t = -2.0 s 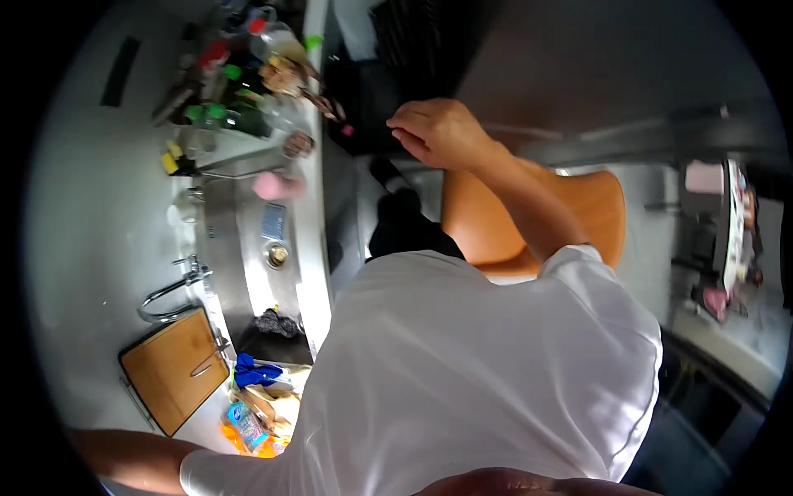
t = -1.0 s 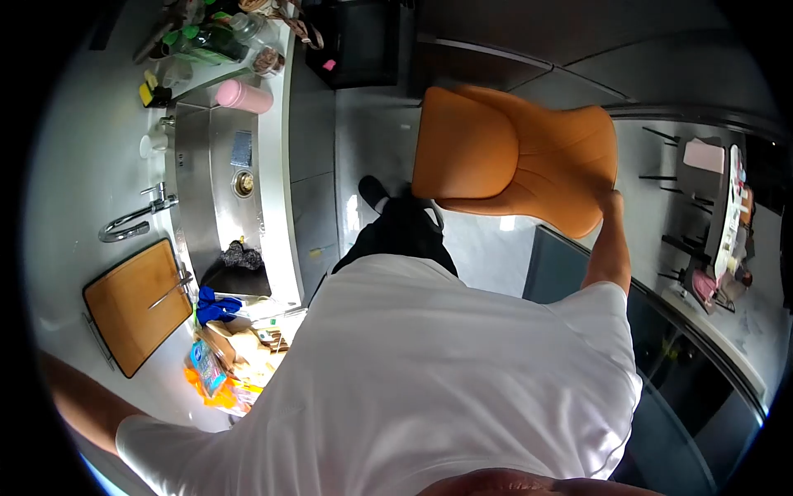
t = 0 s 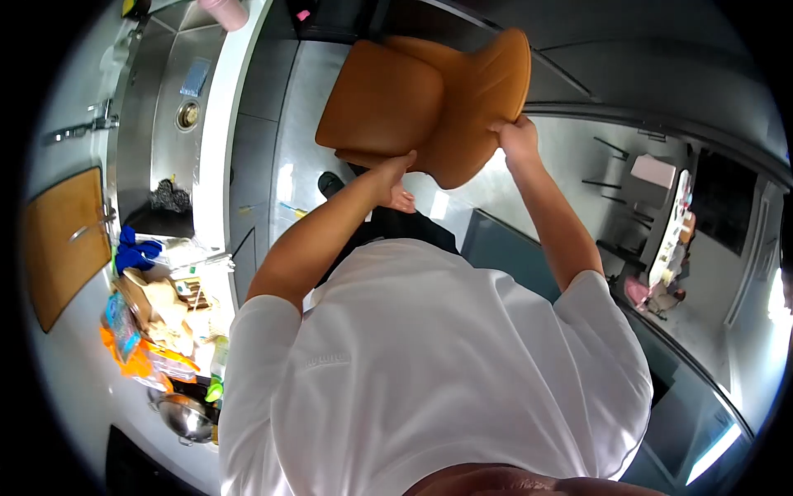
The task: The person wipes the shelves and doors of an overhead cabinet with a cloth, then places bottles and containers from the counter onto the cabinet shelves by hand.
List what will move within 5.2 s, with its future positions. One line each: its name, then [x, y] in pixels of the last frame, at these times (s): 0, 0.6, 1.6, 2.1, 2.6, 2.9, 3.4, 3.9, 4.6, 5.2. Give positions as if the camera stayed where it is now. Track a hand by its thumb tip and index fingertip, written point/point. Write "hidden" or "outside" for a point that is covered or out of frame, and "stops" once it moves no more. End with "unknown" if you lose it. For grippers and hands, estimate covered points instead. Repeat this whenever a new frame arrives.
orange leather chair: [434, 108] [386, 109] [402, 113] [397, 110] [294, 67] stops
left hand: [418, 149]/[399, 183] [411, 156]/[411, 155] [312, 151]/[318, 153] [257, 171]/[263, 165] [244, 163]/[252, 156] [221, 179]/[197, 166] unknown
right hand: [492, 124]/[497, 118] [454, 118]/[454, 110] [476, 137]/[492, 134] [479, 137]/[496, 122] [272, 146]/[254, 125] [268, 109]/[259, 96] unknown

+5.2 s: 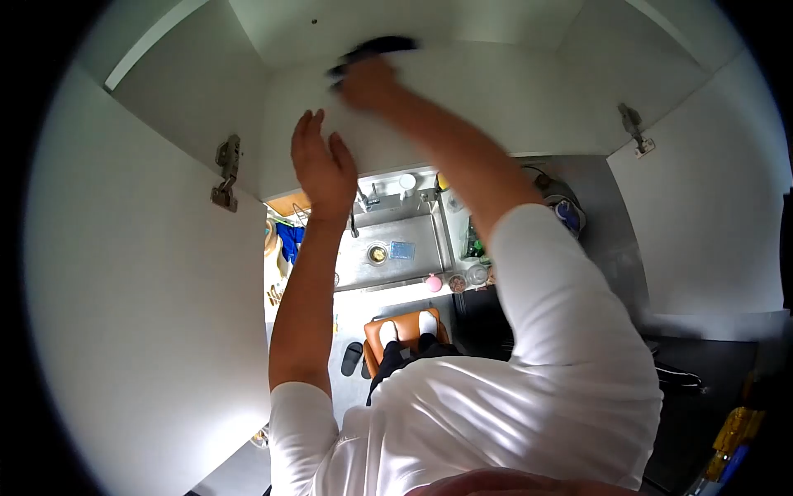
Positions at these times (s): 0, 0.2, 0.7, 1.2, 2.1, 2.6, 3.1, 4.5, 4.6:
dark blue cloth: [370, 56] [292, 112] [288, 78] [294, 102] [458, 47] [548, 99] [358, 155] [432, 157] [427, 159]
left hand: [336, 133]/[322, 111] [325, 160]/[313, 136] [338, 233]/[326, 209] [334, 218]/[322, 197] [372, 163]/[356, 140] [367, 161]/[350, 138] [325, 191]/[289, 173] [395, 159]/[396, 135] [397, 152]/[402, 135]
right hand: [342, 87]/[357, 80] [314, 139]/[301, 123] [275, 107]/[274, 96] [299, 137]/[296, 117] [440, 72]/[441, 70] [524, 117]/[528, 111] [384, 121]/[359, 130] [468, 57]/[441, 53] [470, 70]/[440, 57]

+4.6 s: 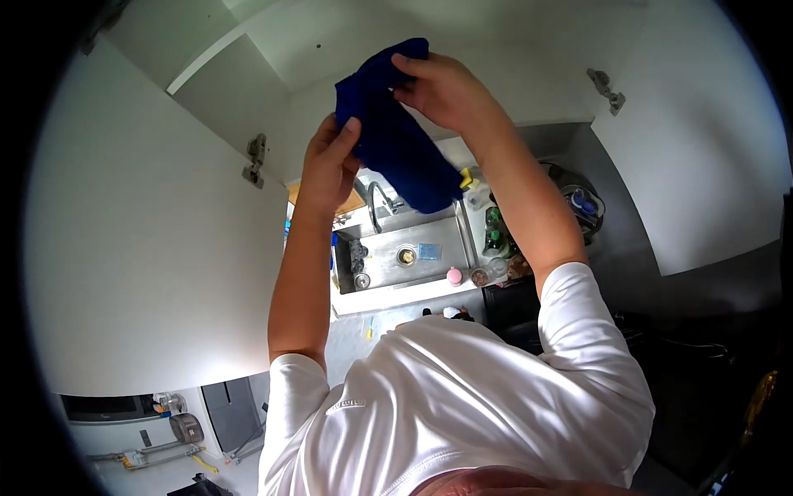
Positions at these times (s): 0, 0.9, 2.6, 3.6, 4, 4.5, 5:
dark blue cloth: [394, 130] [382, 134] [440, 10] [443, 18] [275, 52] [237, 87] [270, 56]
left hand: [355, 119]/[365, 111] [335, 101]/[322, 97] [351, 164]/[343, 136] [349, 173]/[340, 147] [344, 177]/[334, 146] [348, 178]/[337, 148] [350, 181]/[341, 147]
right hand: [396, 57]/[386, 55] [426, 120]/[416, 89] outside [384, 5]/outside [238, 47]/[238, 52] [217, 73]/[217, 83] [251, 63]/[251, 59]

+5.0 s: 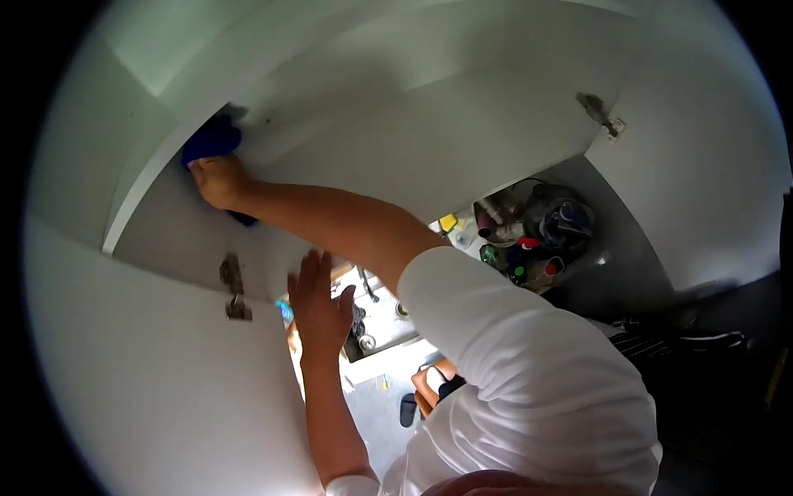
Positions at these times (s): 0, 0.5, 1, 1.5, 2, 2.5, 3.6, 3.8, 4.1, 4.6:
dark blue cloth: [214, 150] [454, 32] [527, 67] [547, 89] [524, 153] [662, 19] outside [219, 18] [100, 191] [89, 218]
left hand: [348, 289]/[327, 254] [351, 287]/[328, 254] [352, 286]/[328, 254] [353, 290]/[326, 256] [349, 253]/[271, 214] [262, 165]/[160, 132] [186, 175]/[135, 149] [139, 236]/[102, 226] [133, 251]/[106, 238] [140, 274]/[106, 245]
right hand: [195, 166]/[194, 157] outside [531, 44]/[530, 27] [547, 103]/[546, 91] [525, 133]/[508, 118] unknown

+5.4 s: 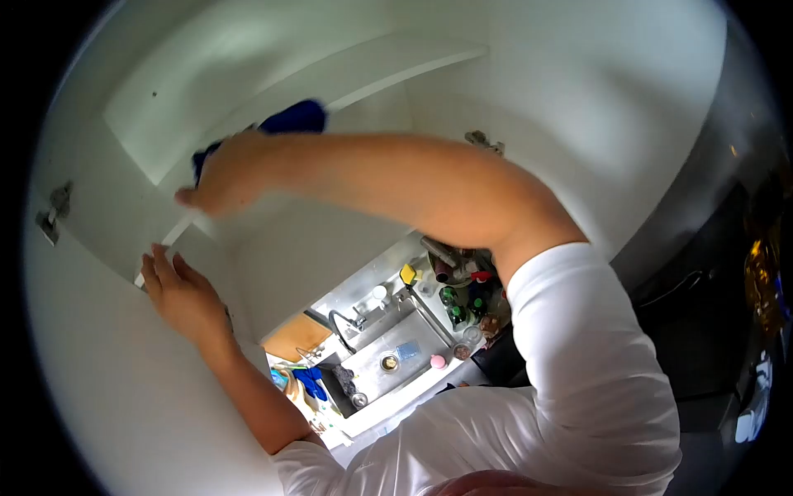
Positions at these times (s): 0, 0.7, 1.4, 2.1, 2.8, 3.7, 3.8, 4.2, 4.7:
dark blue cloth: [263, 130] [391, 41] [207, 146] [185, 173] [156, 201] [255, 107] [276, 87] [279, 118] [228, 130]
left hand: [174, 255]/[157, 244] [180, 265]/[151, 246] [187, 271]/[154, 244] [178, 283]/[149, 257] [167, 290]/[151, 267] [182, 249]/[164, 234] [185, 252]/[165, 235] stops
right hand: [197, 189]/[245, 176] [352, 45]/[382, 45] [196, 144]/[211, 134] [157, 193]/[165, 191] [147, 240]/[154, 232] [241, 113]/[256, 112] [256, 101]/[275, 98] [278, 107]/[285, 108] [205, 149]/[227, 141]

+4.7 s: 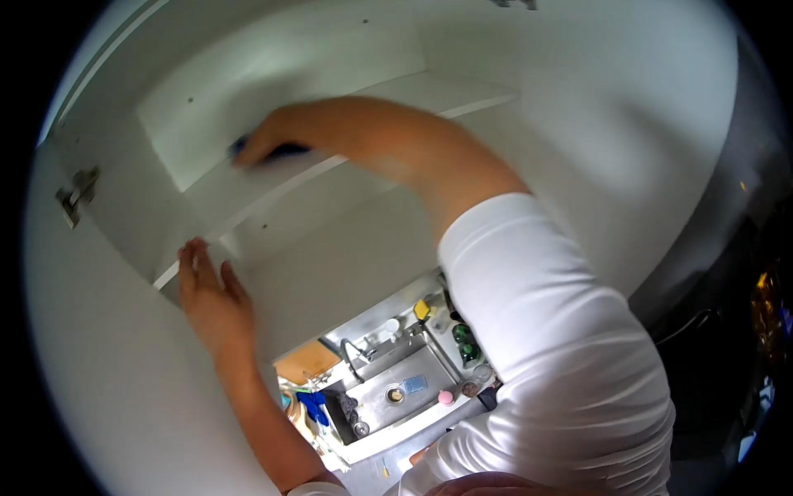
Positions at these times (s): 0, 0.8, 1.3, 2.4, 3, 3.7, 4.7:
dark blue cloth: [268, 149] [439, 79] [334, 35] [381, 34] [208, 170] [153, 169] [327, 119]
left hand: [217, 265]/[197, 242] [221, 265]/[198, 241] [226, 266]/[192, 241] [240, 267]/[199, 235] [241, 280]/[191, 249] [242, 279]/[191, 247] [237, 269]/[199, 240]
right hand: [244, 164]/[264, 159] [438, 82]/[444, 76] [327, 13]/[344, 10] [353, 35]/[367, 9] [204, 172]/[201, 170] [118, 142]/[128, 132] [314, 123]/[331, 123]

